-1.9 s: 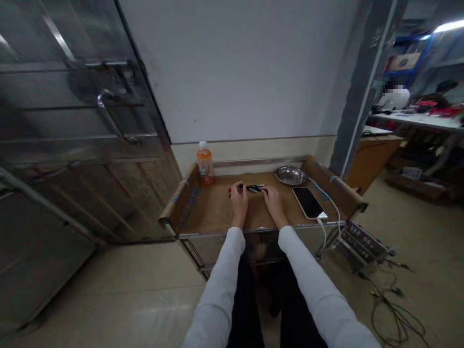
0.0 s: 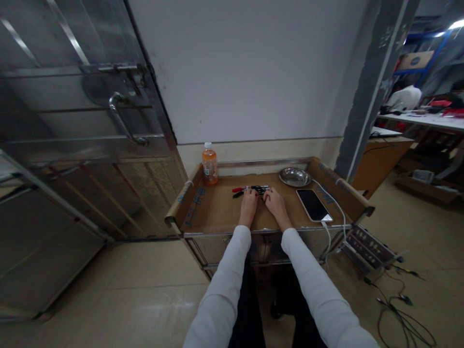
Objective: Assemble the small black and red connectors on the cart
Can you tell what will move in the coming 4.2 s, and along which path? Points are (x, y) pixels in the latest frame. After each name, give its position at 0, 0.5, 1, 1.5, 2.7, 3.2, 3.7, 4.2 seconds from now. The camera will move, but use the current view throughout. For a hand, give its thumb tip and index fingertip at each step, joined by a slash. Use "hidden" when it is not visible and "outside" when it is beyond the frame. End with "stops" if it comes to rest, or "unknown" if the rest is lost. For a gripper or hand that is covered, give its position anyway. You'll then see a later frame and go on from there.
black-capped pen: (239, 193) (246, 191) (249, 190) (256, 191) (253, 189) (261, 191) (262, 194) (261, 195)
left hand: (257, 196)/(258, 195) (244, 196)/(243, 193) (247, 191)/(247, 191) (253, 191)/(253, 190) (250, 189)/(246, 182) (260, 193)/(260, 191) (260, 197)/(261, 196) (259, 195)/(261, 190)
right hand: (269, 197)/(263, 200) (269, 197)/(265, 198) (267, 198)/(264, 197) (269, 197)/(264, 194) (261, 195)/(258, 194) (271, 188)/(268, 188) (268, 190)/(265, 189) (265, 195)/(261, 193)

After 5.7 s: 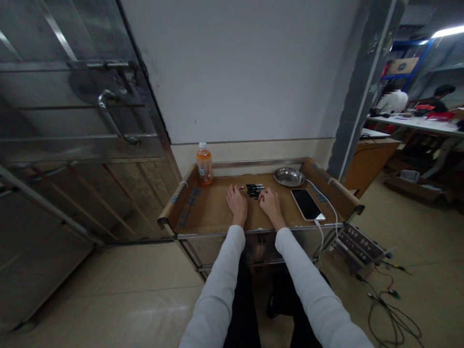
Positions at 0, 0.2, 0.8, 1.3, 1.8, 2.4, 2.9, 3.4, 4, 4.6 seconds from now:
red-capped pen: (240, 188) (241, 187) (252, 192) (251, 190) (250, 189) (253, 193) (258, 195) (257, 197) stops
left hand: (240, 195)/(240, 188) (240, 196)/(240, 189) (254, 193)/(255, 191) (253, 192)/(249, 183) (245, 189)/(242, 184) (249, 193)/(249, 191) (253, 201)/(256, 200) (250, 195)/(253, 192) (236, 211)/(236, 206) (252, 203)/(252, 203)
right hand: (263, 197)/(259, 199) (263, 197)/(260, 198) (261, 194)/(259, 185) (258, 194)/(255, 192) (258, 194)/(255, 193) (262, 190)/(259, 190) (263, 192)/(260, 191) (262, 198)/(256, 195) (262, 200)/(257, 195) (264, 199)/(259, 198)

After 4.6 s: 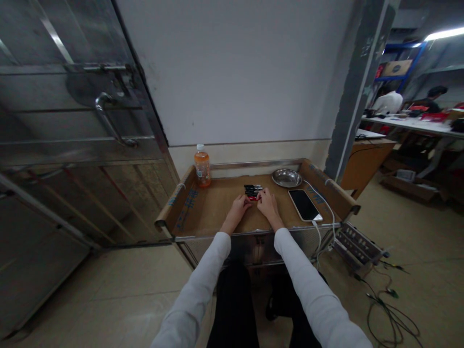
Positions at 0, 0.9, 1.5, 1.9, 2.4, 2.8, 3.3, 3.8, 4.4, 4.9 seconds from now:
left hand: (250, 204)/(250, 204) (243, 193)/(243, 192) (237, 196)/(239, 192) (238, 197)/(240, 193) (238, 197)/(240, 193) (246, 198)/(249, 194) (249, 199)/(253, 196) (245, 192)/(247, 189) stops
right hand: (262, 200)/(258, 199) (268, 195)/(266, 192) (269, 197)/(267, 193) (268, 197)/(266, 194) (268, 198)/(266, 194) (264, 195)/(264, 192) (260, 199)/(260, 195) (259, 199)/(257, 197) (258, 194)/(252, 192) (257, 195)/(250, 193)

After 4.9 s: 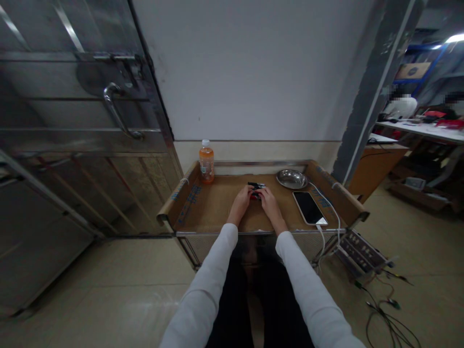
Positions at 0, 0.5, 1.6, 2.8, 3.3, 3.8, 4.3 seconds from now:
red-capped pen: (256, 197) (256, 196) (255, 196) (232, 192) stops
right hand: (260, 194)/(253, 192) (259, 195)/(253, 192) (262, 193)/(258, 188) (262, 197)/(261, 196) (264, 197)/(264, 195) (262, 196)/(260, 195) (259, 196)/(254, 194)

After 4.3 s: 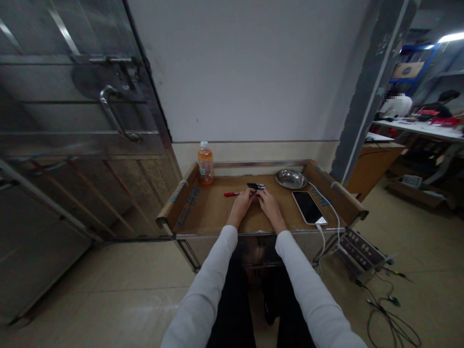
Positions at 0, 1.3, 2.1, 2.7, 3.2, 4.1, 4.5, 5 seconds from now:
black-capped pen: (256, 193) (249, 187) (238, 192) (232, 193) stops
left hand: (253, 196)/(255, 192) (246, 193)/(246, 192) (233, 195)/(236, 192) (250, 196)/(252, 195) (252, 197)/(252, 196) (251, 197)/(253, 197) (251, 195)/(254, 193) (256, 198)/(258, 188)
right hand: (259, 197)/(254, 195) (259, 198)/(254, 182) (265, 197)/(262, 194) (264, 197)/(262, 194) (264, 197)/(261, 194) (261, 197)/(259, 196) (259, 198)/(255, 192) (263, 192)/(260, 189)

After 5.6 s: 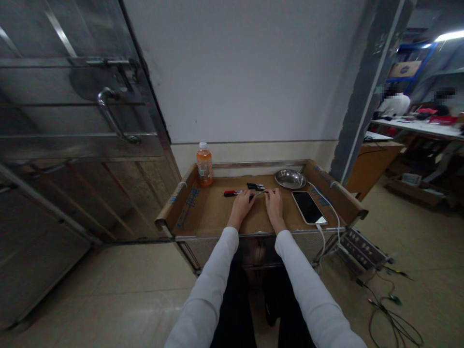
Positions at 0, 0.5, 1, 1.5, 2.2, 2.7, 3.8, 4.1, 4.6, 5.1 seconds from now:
black-capped pen: (257, 194) (251, 189) (238, 194) (232, 196) (232, 196) (232, 196) (232, 196) (232, 196) (232, 196) hidden
black-capped pen: (256, 188) (256, 188) (256, 188) (256, 188) (256, 188) (256, 188) (259, 188) (261, 194) (257, 191) (239, 194)
left hand: (254, 197)/(254, 196) (249, 194)/(250, 190) (233, 198)/(235, 196) (247, 196)/(248, 192) (253, 193)/(254, 193) (253, 194)/(257, 194) (259, 195)/(261, 187) (260, 197)/(260, 195) (255, 195)/(255, 194) (237, 198)/(236, 196)
right hand: (268, 193)/(265, 192) (260, 196)/(255, 183) (257, 198)/(254, 189) (258, 197)/(255, 191) (264, 196)/(263, 193) (266, 194)/(263, 193) (264, 192)/(263, 191) (268, 192)/(267, 191) (263, 193)/(260, 188) (258, 198)/(256, 189)

